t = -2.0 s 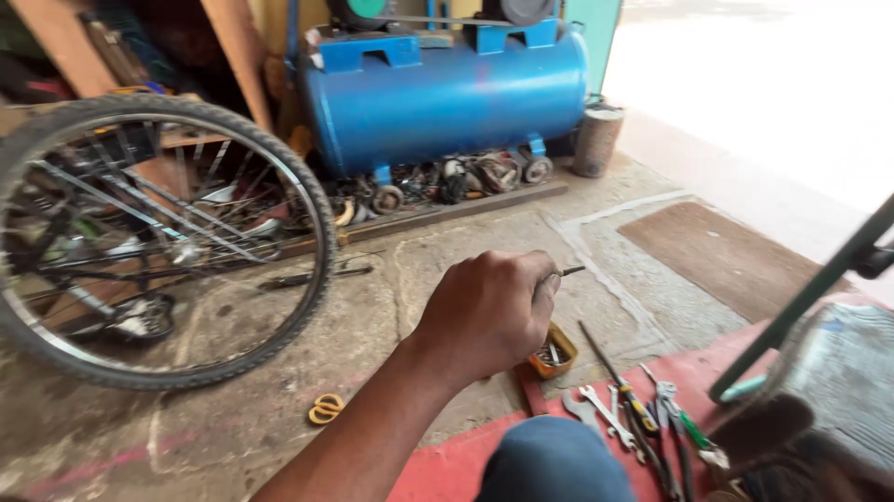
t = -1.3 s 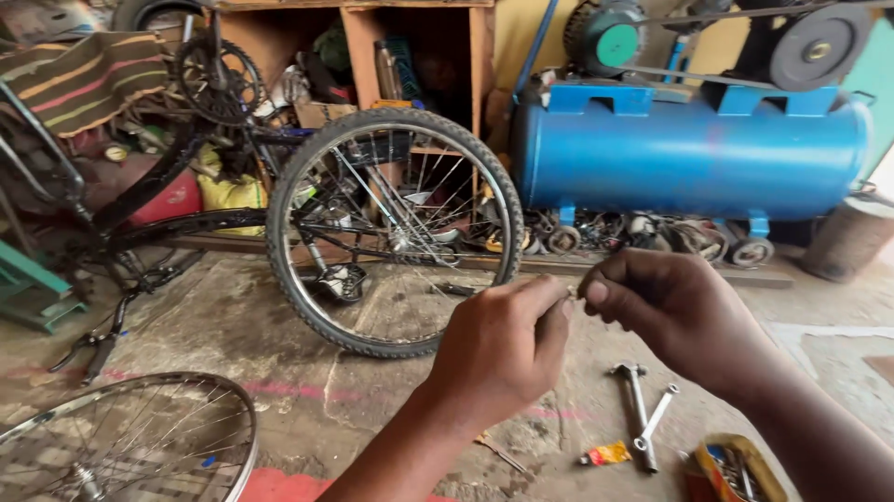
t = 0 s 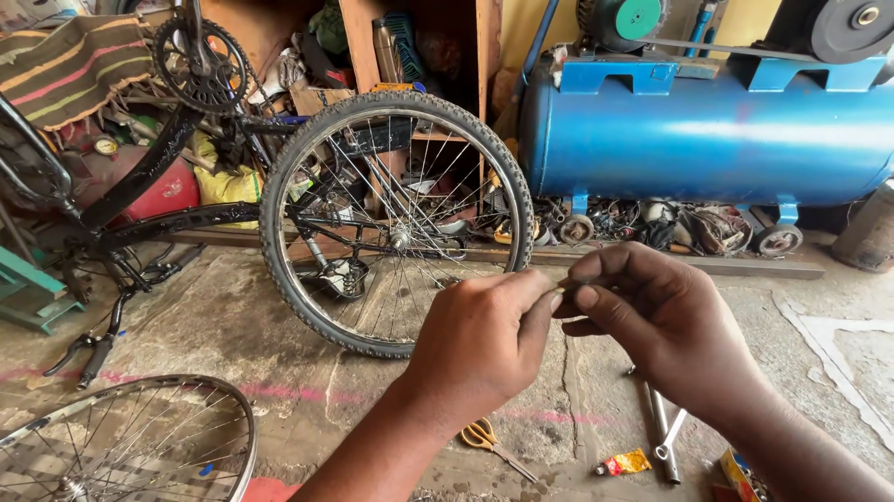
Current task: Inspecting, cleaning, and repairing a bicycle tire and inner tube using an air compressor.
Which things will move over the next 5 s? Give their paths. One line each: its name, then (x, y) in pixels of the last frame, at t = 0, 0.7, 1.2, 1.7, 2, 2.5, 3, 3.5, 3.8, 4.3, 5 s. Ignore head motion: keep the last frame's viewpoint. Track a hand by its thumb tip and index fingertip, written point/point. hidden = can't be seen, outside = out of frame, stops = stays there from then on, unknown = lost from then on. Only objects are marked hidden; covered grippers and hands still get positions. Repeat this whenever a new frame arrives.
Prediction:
small valve pin with black rubber sleeve: (563, 289) (568, 316) (564, 340) (566, 346) (567, 350) (565, 349) (559, 328) (559, 318) (563, 323) (574, 321) (587, 341)
left hand: (555, 296)/(549, 308) (558, 324)/(553, 331) (540, 344)/(539, 358) (534, 373)/(543, 376) (544, 359)/(539, 370) (542, 337)/(529, 394) (537, 317)/(515, 366) (536, 313)/(514, 354) (548, 331)/(548, 342) (542, 315)/(535, 367) (548, 391)/(559, 383)
right hand: (586, 297)/(575, 282) (582, 326)/(585, 315) (579, 351)/(577, 346) (576, 375)/(581, 386) (578, 367)/(580, 350) (575, 366)/(576, 344) (574, 340)/(587, 328) (585, 340)/(574, 320) (588, 339)/(575, 330) (581, 337)/(587, 313) (594, 373)/(595, 376)

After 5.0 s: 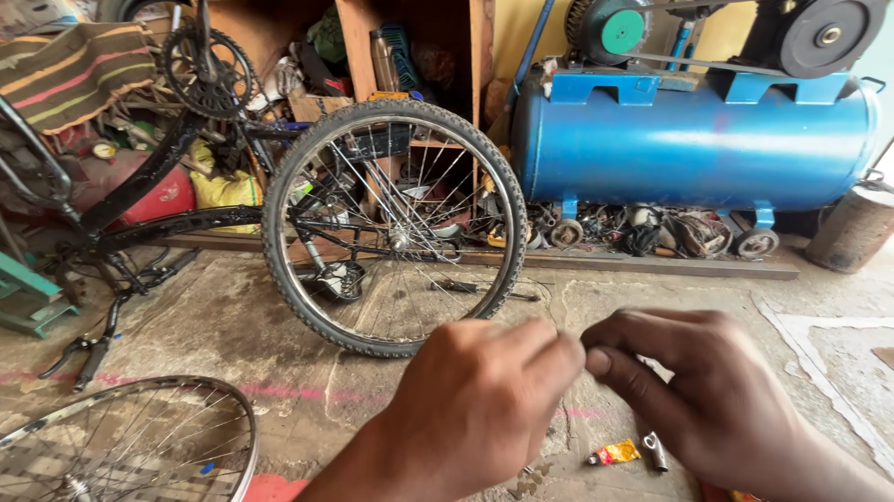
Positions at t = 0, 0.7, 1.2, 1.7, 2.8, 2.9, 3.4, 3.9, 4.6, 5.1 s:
small valve pin with black rubber sleeve: (588, 331) (603, 349) (602, 351) (607, 348) (609, 344) (611, 342) (605, 339) (605, 332) hidden hidden
left hand: (552, 379)/(563, 371) (573, 358)/(572, 364) (575, 366)/(577, 359) (580, 365)/(574, 361) (584, 349)/(571, 372) (584, 350)/(573, 368) (581, 344)/(574, 359) (575, 332)/(567, 364) (571, 362)/(559, 375) (551, 203)/(544, 204)
right hand: (593, 364)/(594, 367) (651, 363)/(649, 341) (630, 363)/(632, 346) (643, 358)/(646, 338) (642, 346)/(617, 350) (641, 349)/(616, 349) (636, 343)/(617, 342) (621, 355)/(614, 329) (595, 360)/(586, 347) (525, 232)/(496, 228)

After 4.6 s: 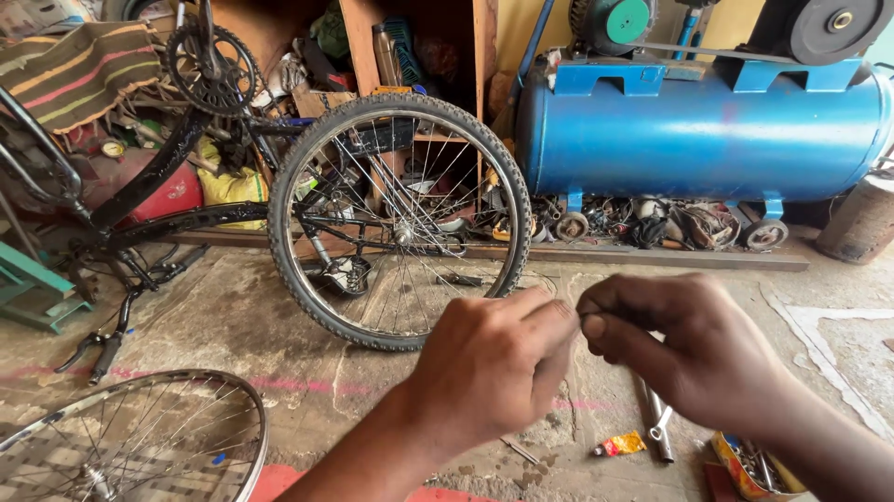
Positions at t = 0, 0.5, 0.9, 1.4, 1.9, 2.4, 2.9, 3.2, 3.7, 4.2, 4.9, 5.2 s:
small valve pin with black rubber sleeve: hidden hidden hidden hidden hidden hidden (347, 250) (331, 259) (300, 276) (297, 279) hidden hidden
bicycle wheel with knobby tire: (401, 224) (401, 224) (401, 224) (401, 224) (419, 172) (389, 135) (403, 150) (413, 171) (415, 171) stops
left hand: (569, 327)/(559, 340) (551, 191)/(545, 194) (435, 196)/(422, 201) (405, 177)/(395, 175) (325, 161)/(276, 144) (323, 156)/(299, 144) (306, 207)/(269, 178) (314, 206)/(264, 180) (304, 202)/(259, 175) (311, 202)/(265, 175) (305, 213)/(263, 187) (308, 211)/(263, 181)
right hand: (591, 329)/(583, 319) (530, 224)/(503, 221) (554, 182)/(551, 179) (537, 186)/(545, 182) (537, 191)/(538, 189) (464, 195)/(464, 194) (349, 250)/(353, 239) (321, 272)/(326, 266) (308, 273)/(309, 269) (304, 276)/(301, 283) (326, 273)/(320, 269) (319, 272)/(310, 270)

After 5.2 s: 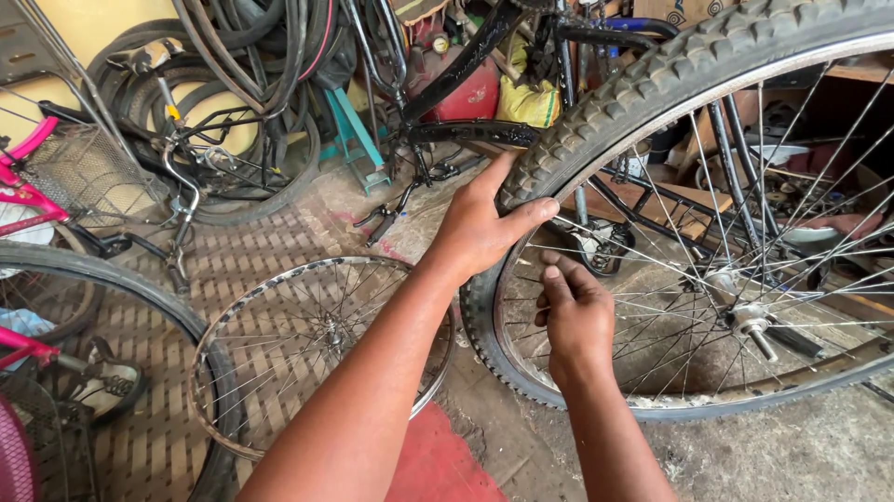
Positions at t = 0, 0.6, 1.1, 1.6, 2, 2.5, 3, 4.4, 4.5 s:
bicycle wheel with knobby tire: (736, 261) (734, 264) (734, 266) (744, 265) (757, 266) (878, 283) outside outside outside
left hand: (556, 208)/(530, 148) (558, 210)/(532, 152) (564, 211)/(541, 153) (567, 211)/(543, 155) (586, 208)/(560, 158) (773, 189)/(741, 106) outside (583, 270)/(568, 252) (553, 272)/(538, 254)
right hand: (545, 269)/(538, 259) (533, 272)/(531, 262) (546, 253)/(528, 257) (538, 263)/(530, 262) (544, 254)/(527, 273) (661, 243)/(651, 239) outside outside outside

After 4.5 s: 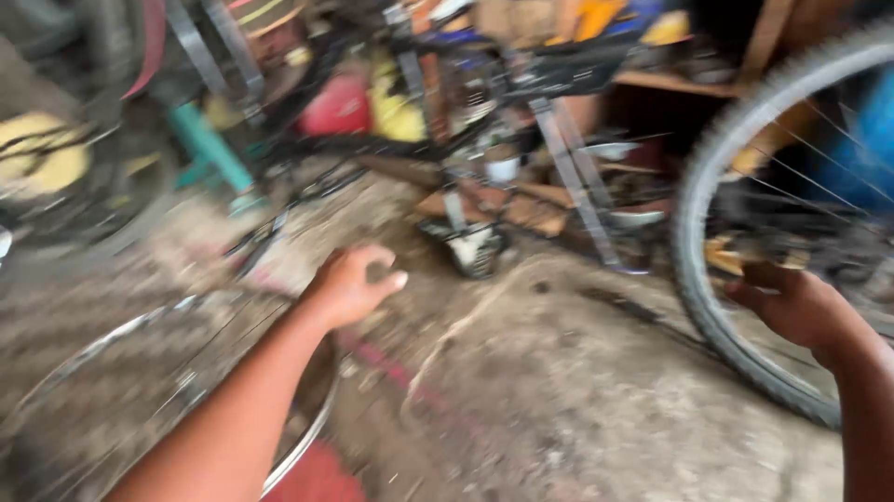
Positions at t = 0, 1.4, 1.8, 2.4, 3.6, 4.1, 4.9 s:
bare spoked metal wheel rim: (175, 404) (175, 404) (175, 404) (191, 384) (358, 406) (347, 420) (357, 413)
left hand: (402, 280)/(388, 264) outside/(18, 490) (100, 481)/(69, 494) (137, 428)/(77, 436) (212, 396)/(192, 299) (233, 429)/(189, 302) (213, 411)/(196, 308)
right hand: (729, 285)/(750, 276) outside/(52, 500) outside/(72, 454) outside/(80, 421) (392, 451)/(422, 437) (375, 443)/(363, 472) (378, 461)/(367, 469)

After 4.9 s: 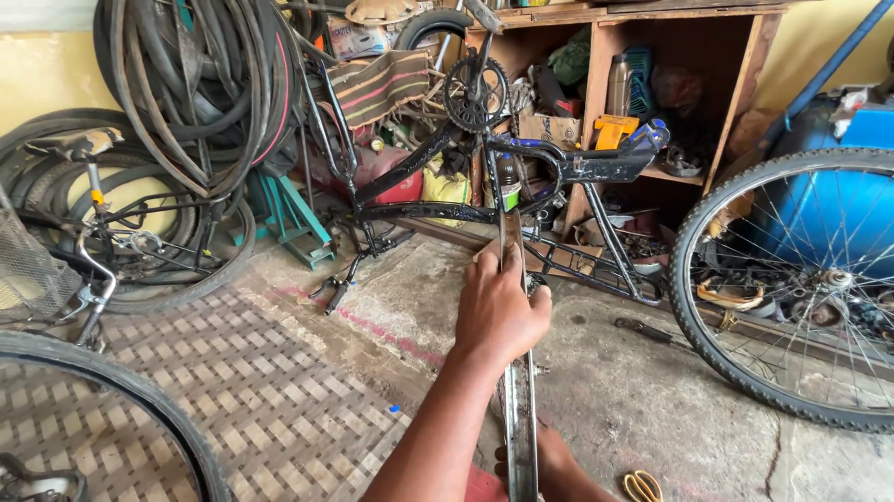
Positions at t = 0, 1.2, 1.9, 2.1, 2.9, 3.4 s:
left hand: (540, 291)/(506, 246) (536, 300)/(511, 249) (559, 299)/(509, 252) stops
right hand: (522, 419)/(507, 432) (553, 367)/(522, 406) (537, 392)/(518, 420) (542, 380)/(531, 403) (555, 373)/(532, 403) (532, 406)/(510, 438)

